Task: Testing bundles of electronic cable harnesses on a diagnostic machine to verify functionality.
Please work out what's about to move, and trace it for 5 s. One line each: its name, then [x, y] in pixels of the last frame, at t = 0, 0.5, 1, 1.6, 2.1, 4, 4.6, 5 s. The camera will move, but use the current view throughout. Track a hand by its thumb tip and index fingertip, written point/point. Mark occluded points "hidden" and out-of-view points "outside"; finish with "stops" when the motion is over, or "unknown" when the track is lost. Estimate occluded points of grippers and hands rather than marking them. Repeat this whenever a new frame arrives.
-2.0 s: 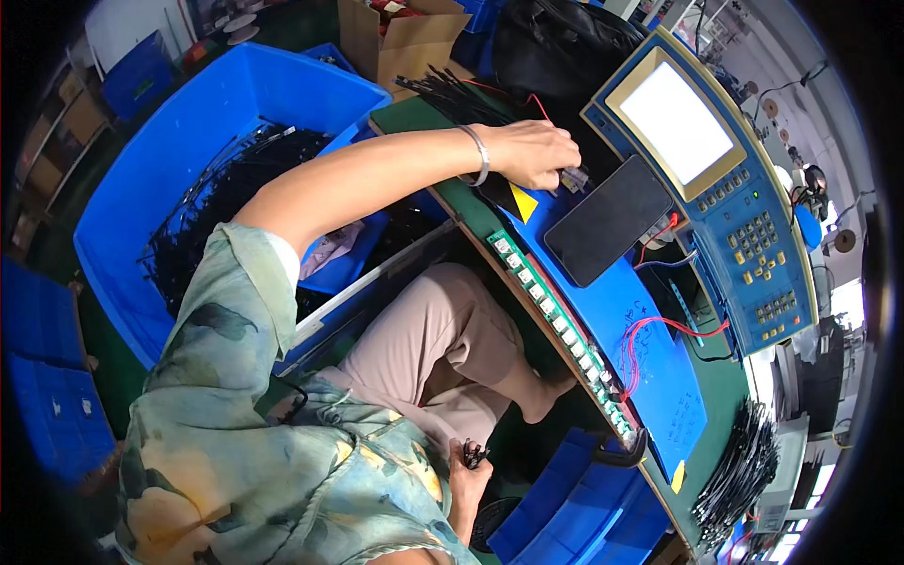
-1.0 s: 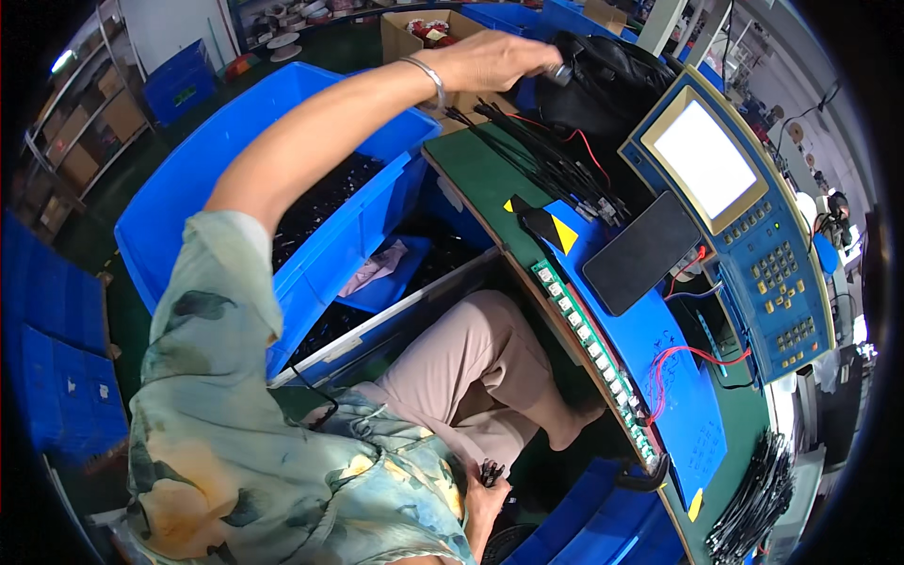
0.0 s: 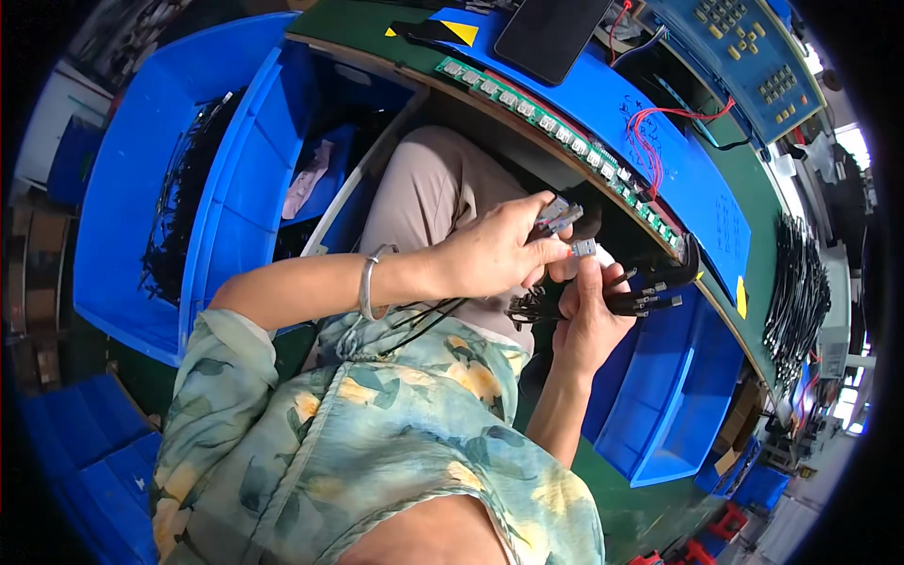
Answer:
small bunch of black USB cables: [544, 226] [539, 245] [548, 231] [544, 279] [470, 252] [559, 219] [520, 231] [549, 257]
bundle of black cables: [600, 301] [622, 282] [594, 336] [597, 340] [653, 331] [649, 262] [638, 356] [625, 279]
left hand: [568, 250]/[562, 240] [568, 284]/[566, 287] [609, 246]/[603, 259] [589, 308]/[600, 296] [509, 251]/[518, 262] [597, 197]/[598, 214] [562, 227]/[571, 240] [567, 268]/[568, 278]
right hand: [591, 255]/[589, 266] [581, 260]/[585, 244] [601, 302]/[585, 324] [603, 311]/[582, 316] [664, 297]/[646, 298] [641, 231]/[618, 239] [662, 333]/[640, 310] [590, 250]/[590, 241]

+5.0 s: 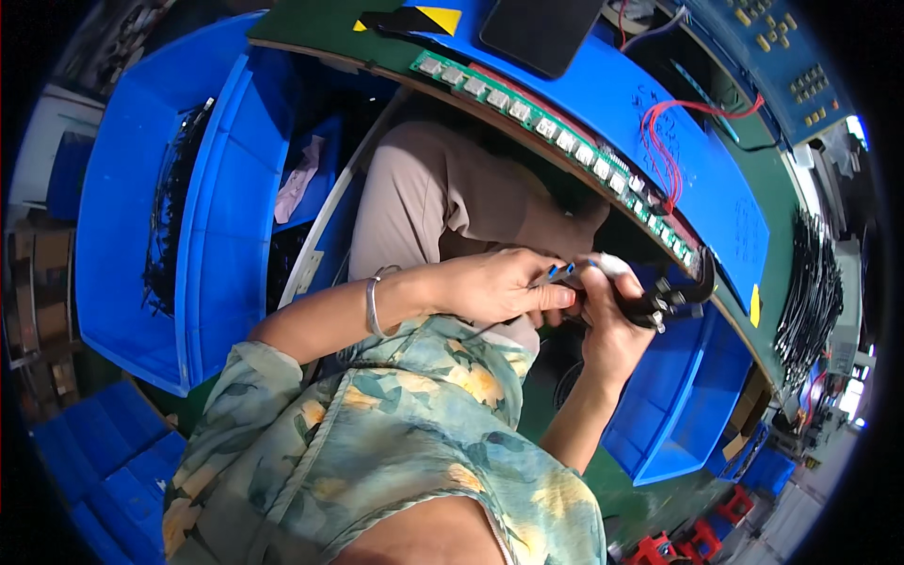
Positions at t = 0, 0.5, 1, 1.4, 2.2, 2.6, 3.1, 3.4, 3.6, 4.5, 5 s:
small bunch of black USB cables: [551, 280] [541, 241] [476, 276] [487, 263] [550, 244] [568, 233] [570, 233] [559, 240] [517, 231] [533, 291] [430, 178]
bundle of black cables: [633, 307] [617, 354] [653, 367] [651, 307] [664, 287] [662, 287] [663, 287] [642, 273] [630, 360] [633, 329] [604, 359]
left hand: [570, 295]/[571, 301] [577, 249]/[592, 256] [511, 279]/[516, 298] [526, 266]/[527, 283] [588, 238]/[588, 260] [610, 214]/[608, 234] [612, 206]/[613, 226] [598, 233]/[598, 251] [561, 231]/[578, 221] [560, 288]/[572, 264] [390, 148]/[436, 150]
right hand: [597, 273]/[597, 263] [608, 312]/[590, 322] [675, 334]/[657, 326] [645, 263]/[632, 278] [647, 244]/[638, 256] [647, 245]/[638, 255] [649, 246]/[638, 259] [628, 246]/[603, 255] [636, 334]/[607, 335] [595, 297]/[607, 283] [596, 342]/[589, 361]

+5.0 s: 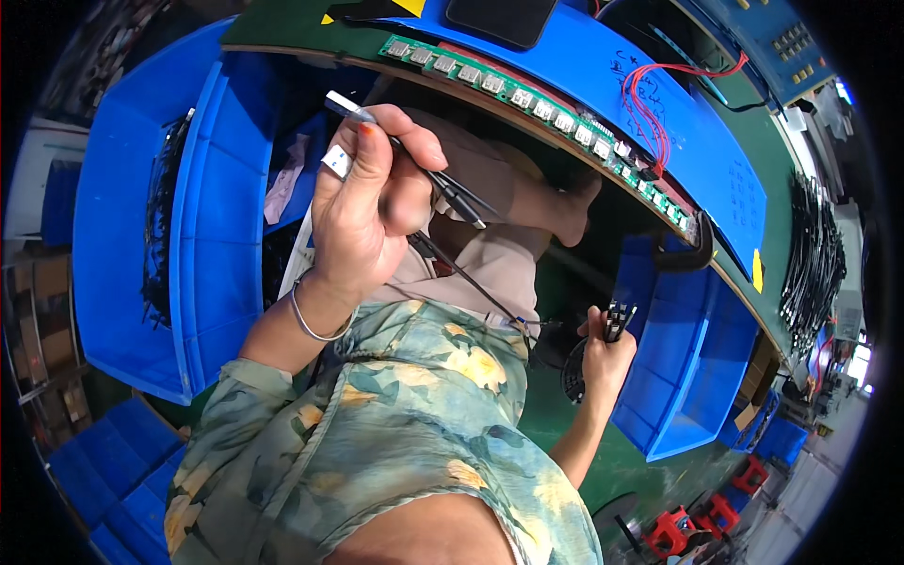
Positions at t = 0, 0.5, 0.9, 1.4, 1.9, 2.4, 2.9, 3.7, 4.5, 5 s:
small bunch of black USB cables: [395, 153] [432, 205] [449, 232] [485, 258] [468, 271] [550, 225] [556, 222] [558, 218] [478, 262] [504, 221]
bundle of black cables: [607, 328] [636, 384] [725, 425] [612, 350] [634, 320] [634, 283] [650, 255] [656, 243] [630, 381] [618, 385]
left hand: [352, 128]/[399, 125] [538, 275]/[544, 273] [454, 211]/[466, 206] [493, 251]/[514, 266] [489, 254]/[500, 273] [583, 185]/[587, 206] [596, 172]/[599, 190] [593, 171]/[596, 193] [522, 173]/[551, 192] [541, 233]/[552, 227]
right hand: [597, 311]/[592, 331] [644, 338]/[629, 353] [743, 387]/[726, 387] [623, 315]/[600, 312] [634, 284]/[622, 300] [628, 245]/[620, 264] [625, 220]/[617, 235] [635, 203]/[626, 220] [632, 355]/[621, 371] [630, 363]/[613, 373]

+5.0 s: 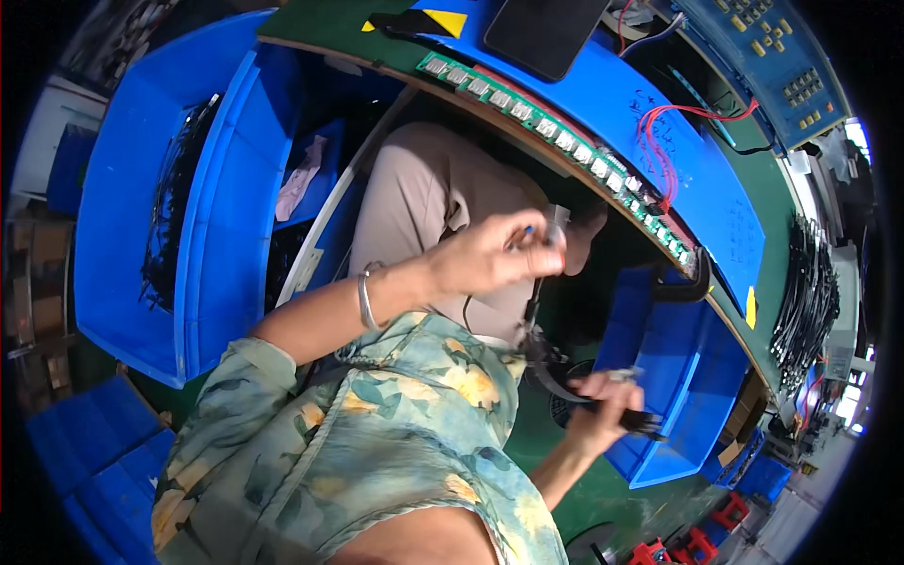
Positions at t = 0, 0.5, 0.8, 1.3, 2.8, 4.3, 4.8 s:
small bunch of black USB cables: [520, 243] [567, 257] [540, 298] [496, 286] [503, 301] [557, 273] [559, 274]
bundle of black cables: [610, 410] [564, 370] [609, 389] [633, 370] [645, 289] [652, 283] [655, 283]
left hand: [553, 257]/[563, 253] [579, 248]/[619, 228] [552, 284]/[588, 288] [504, 261]/[539, 261] [519, 264]/[530, 283] [603, 216]/[606, 235] [611, 200]/[615, 222]
right hand: [623, 390]/[606, 399] [545, 350]/[531, 358] [636, 361]/[624, 365] [635, 334]/[630, 352] [630, 249]/[623, 268] [644, 240]/[634, 252] [644, 240]/[636, 253]

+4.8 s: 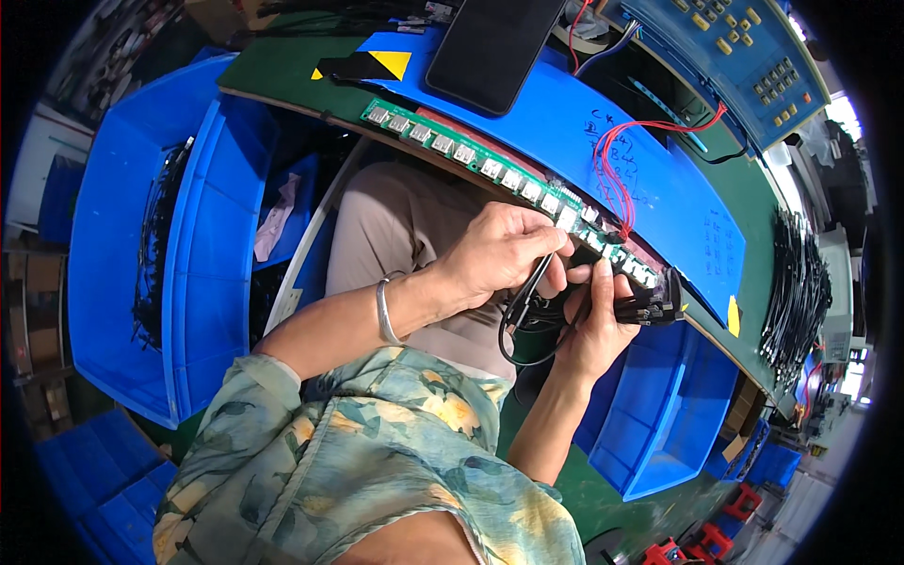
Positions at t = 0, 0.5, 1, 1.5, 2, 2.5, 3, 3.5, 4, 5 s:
bundle of black cables: [619, 309] [590, 366] [559, 359] [538, 357] [528, 433] [737, 410] [816, 332] [809, 301] hidden hidden
left hand: [564, 232]/[571, 253] [460, 330]/[437, 314] [541, 386]/[544, 366] [541, 378]/[551, 364] [499, 526]/[515, 513] [469, 380]/[482, 371] [424, 333]/[429, 331] [419, 329]/[421, 328] [371, 351]/[383, 343] [393, 17]/[417, 2]
right hand: [605, 266]/[597, 282] [599, 337]/[588, 341] [544, 342]/[559, 335] [568, 395]/[575, 354] [592, 427]/[559, 380] [728, 391]/[727, 407] [815, 308]/[822, 317] [810, 278]/[831, 291] [816, 274]/[822, 271] [712, 360]/[718, 348]

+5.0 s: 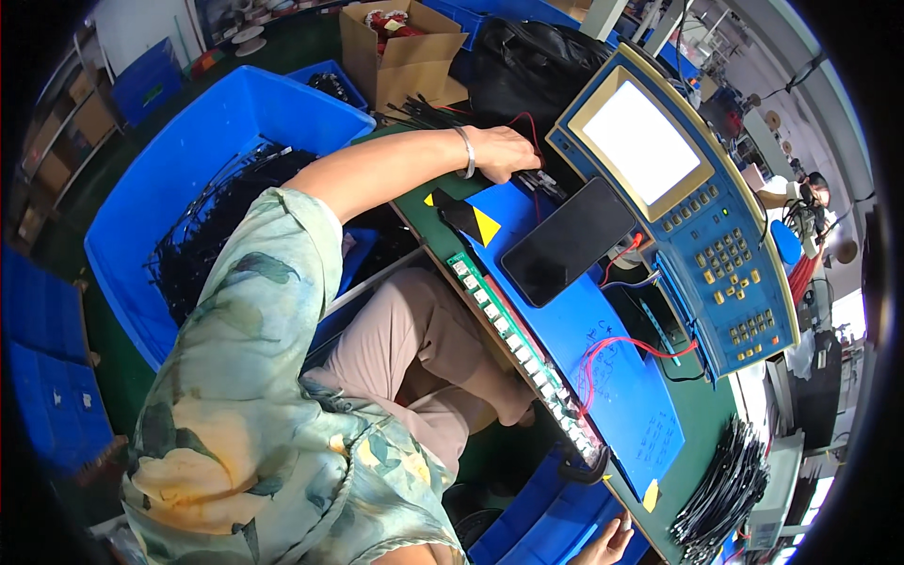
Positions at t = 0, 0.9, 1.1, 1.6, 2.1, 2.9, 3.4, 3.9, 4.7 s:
bundle of black USB cables: [487, 148] [484, 123] [478, 117] [443, 86] [446, 92] [451, 167] [480, 423] [480, 452] [468, 435]
left hand: [501, 170]/[523, 166] [487, 136]/[513, 121] [484, 131]/[494, 116] [446, 121]/[460, 116] [441, 161]/[445, 151] [420, 194]/[411, 181] [524, 428]/[530, 419] [513, 459]/[519, 456] [501, 430]/[515, 426]
right hand: [621, 522]/[631, 514] [604, 512]/[607, 502] [602, 510]/[604, 500] [589, 493]/[593, 481] [538, 493]/[533, 492] [497, 478]/[494, 473] [482, 442]/[521, 406] [450, 457]/[456, 458] [564, 451]/[561, 451]

